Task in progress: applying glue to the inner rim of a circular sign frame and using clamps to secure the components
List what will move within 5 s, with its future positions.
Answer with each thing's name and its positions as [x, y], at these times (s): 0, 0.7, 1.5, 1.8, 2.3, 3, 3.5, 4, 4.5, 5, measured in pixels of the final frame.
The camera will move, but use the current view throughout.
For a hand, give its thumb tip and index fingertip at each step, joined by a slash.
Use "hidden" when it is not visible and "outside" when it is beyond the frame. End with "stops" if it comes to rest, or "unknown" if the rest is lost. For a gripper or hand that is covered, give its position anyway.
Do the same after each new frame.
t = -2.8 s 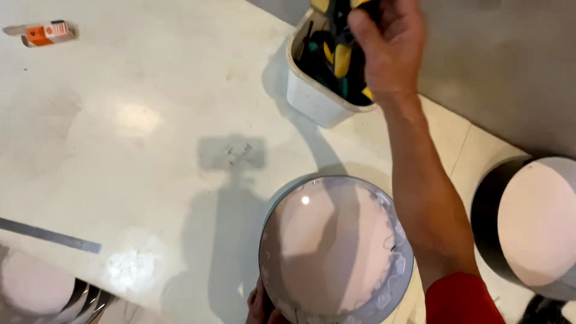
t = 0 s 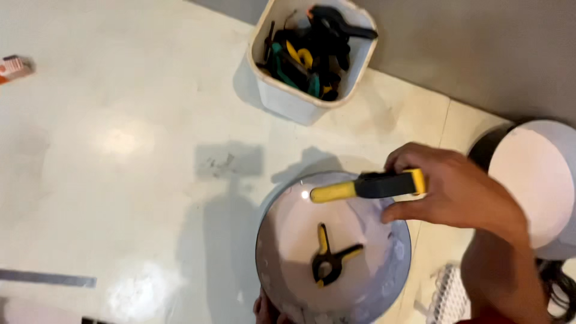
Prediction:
black and yellow spring clamp: [373, 186] [324, 251] outside outside outside outside outside outside outside [405, 317]
left hand: [284, 308]/[263, 274] [291, 305]/[270, 280] outside outside outside [341, 307]/[343, 306] [339, 321]/[342, 311] outside outside [350, 313]/[350, 301]
right hand: [382, 212]/[389, 175] [330, 260]/[343, 245] outside outside outside outside outside outside outside outside

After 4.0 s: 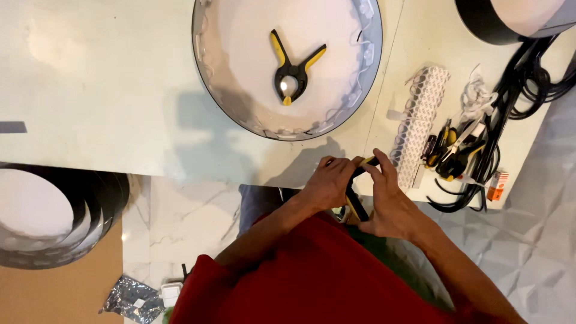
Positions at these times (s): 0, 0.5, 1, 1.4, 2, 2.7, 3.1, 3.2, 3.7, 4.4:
black and yellow spring clamp: [355, 183] [374, 152] [372, 109] [373, 106] [376, 101] stops
black and yellow spring clamp: [292, 69] [292, 69] [292, 69] [292, 69] [292, 69] [292, 69] [292, 69] [292, 69] [292, 69] [306, 98]
left hand: [357, 193]/[362, 162] [333, 165]/[336, 135] [320, 138]/[318, 124] [317, 135]/[317, 133] [318, 134]/[319, 131] [326, 140]/[326, 115] [299, 144]/[301, 135] [300, 143]/[301, 137] [302, 142]/[303, 139] [325, 146]/[296, 89]
right hand: [355, 224]/[363, 167] [388, 187]/[399, 154] [403, 129]/[393, 119] [394, 117]/[392, 114] [406, 128]/[370, 96] [350, 125]/[341, 119] [313, 135]/[310, 138] [314, 135]/[312, 140] [297, 88]/[318, 72] [298, 137]/[318, 47]

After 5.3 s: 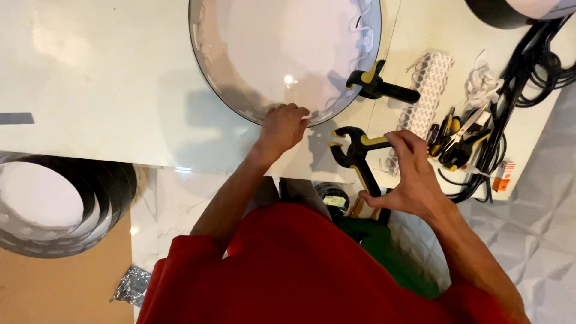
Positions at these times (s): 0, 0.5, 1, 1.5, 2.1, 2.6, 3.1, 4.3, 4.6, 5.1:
black and yellow spring clamp: [356, 152] [342, 142] [338, 141] [329, 135] [325, 131] [325, 128] stops
small white glue bottle: [394, 104] [394, 104] [394, 104] [394, 104] [394, 104] [394, 104] hidden [338, 70] [326, 49] [303, 78]
left hand: [304, 123]/[308, 117] [302, 121]/[301, 120] [300, 118]/[305, 120] [300, 126]/[302, 127] [298, 130]/[302, 126] [298, 133]/[298, 128] [295, 134]/[297, 126] [295, 129]/[297, 122] [302, 129]/[297, 119] [296, 130]/[298, 111]
right hand: [363, 195]/[388, 132] [348, 179]/[365, 121] [347, 180]/[361, 121] [340, 170]/[341, 121] [338, 166]/[337, 114] [336, 167]/[335, 105] [382, 144]/[385, 141] [345, 66]/[338, 72] [326, 51]/[323, 56] [302, 81]/[299, 84]

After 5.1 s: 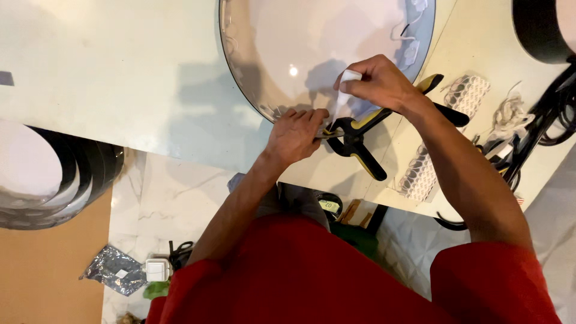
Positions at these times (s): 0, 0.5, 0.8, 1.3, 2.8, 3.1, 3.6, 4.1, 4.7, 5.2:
circular sign frame: [326, 45] [326, 45] [326, 45] [326, 45] [348, 32] stops
black and yellow spring clamp: [436, 103] [436, 103] [436, 103] [436, 103] [436, 103] [436, 103] [436, 103] [436, 103] [348, 142] [327, 134]
small white glue bottle: [347, 86] [339, 97] [340, 100] [383, 60] [380, 123] [394, 124] [410, 129] [406, 125] stops
left hand: [317, 137]/[323, 118] [317, 137]/[321, 118] [318, 137]/[321, 118] [310, 130]/[318, 124] [254, 46]/outside [201, 84]/[206, 84] [302, 163]/[305, 151] [298, 124]/[314, 112] [299, 116]/[299, 118] [304, 106]/[305, 92]
right hand: [339, 87]/[334, 89] [335, 104]/[330, 102] [338, 107]/[331, 103] [382, 59]/[375, 55] [369, 127]/[365, 123] [382, 125]/[382, 119] [395, 124]/[408, 122] [361, 176]/[394, 146] [337, 184]/[378, 121] [320, 178]/[358, 120]

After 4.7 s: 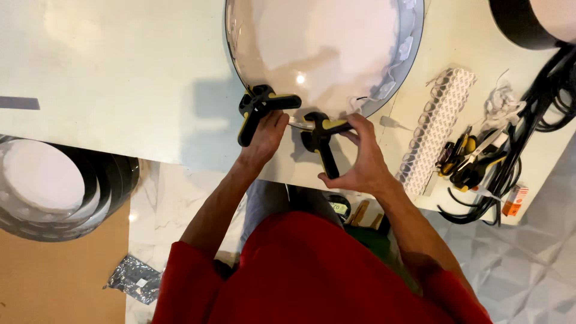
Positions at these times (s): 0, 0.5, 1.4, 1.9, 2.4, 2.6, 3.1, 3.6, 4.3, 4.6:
black and yellow spring clamp: [321, 137] [304, 134] [303, 131] stops
black spring clamp with orange tips: hidden hidden hidden hidden hidden hidden hidden outside outside [411, 92]
left hand: [285, 119]/[285, 120] [287, 109]/[286, 96] [288, 121]/[286, 99] [286, 123]/[289, 99] [282, 132]/[286, 122] [266, 151]/[266, 136] [270, 144]/[252, 122] [274, 148]/[253, 132] [265, 150]/[248, 123] [279, 173]/[265, 152]
right hand: [320, 178]/[350, 116] [303, 173]/[333, 117] [294, 176]/[339, 108] [289, 178]/[338, 109] [325, 159]/[374, 95] [377, 87]/[392, 60] outside outside outside [432, 102]/[430, 84]

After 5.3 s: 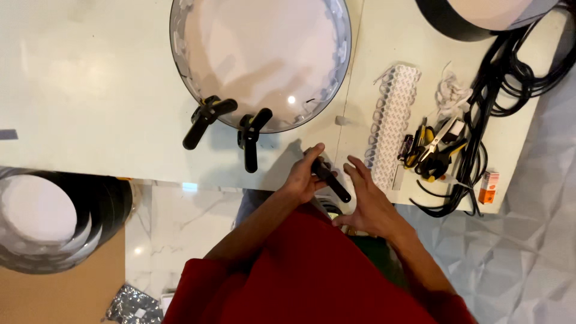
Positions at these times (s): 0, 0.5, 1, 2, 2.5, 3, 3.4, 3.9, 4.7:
black spring clamp with orange tips: [328, 176] [323, 182] [331, 151] [307, 136] [301, 133] stops
small white glue bottle: [342, 121] [342, 121] [342, 121] [342, 121] [342, 121] [342, 121] [342, 121] [357, 95] [279, 86]
left hand: [323, 144]/[325, 157] [312, 142]/[322, 165] [275, 145]/[265, 125] [279, 131]/[279, 131] [277, 129]/[278, 130] [277, 130]/[277, 116] [279, 129]/[277, 122] [275, 127]/[273, 120] [275, 126]/[269, 116]
right hand: [330, 212]/[341, 169] [322, 209]/[310, 161] [323, 184]/[352, 119] [309, 163]/[321, 114] [305, 161]/[310, 115] [310, 172]/[318, 95] [369, 133]/[383, 114] [353, 97]/[357, 81] [274, 92]/[276, 94]

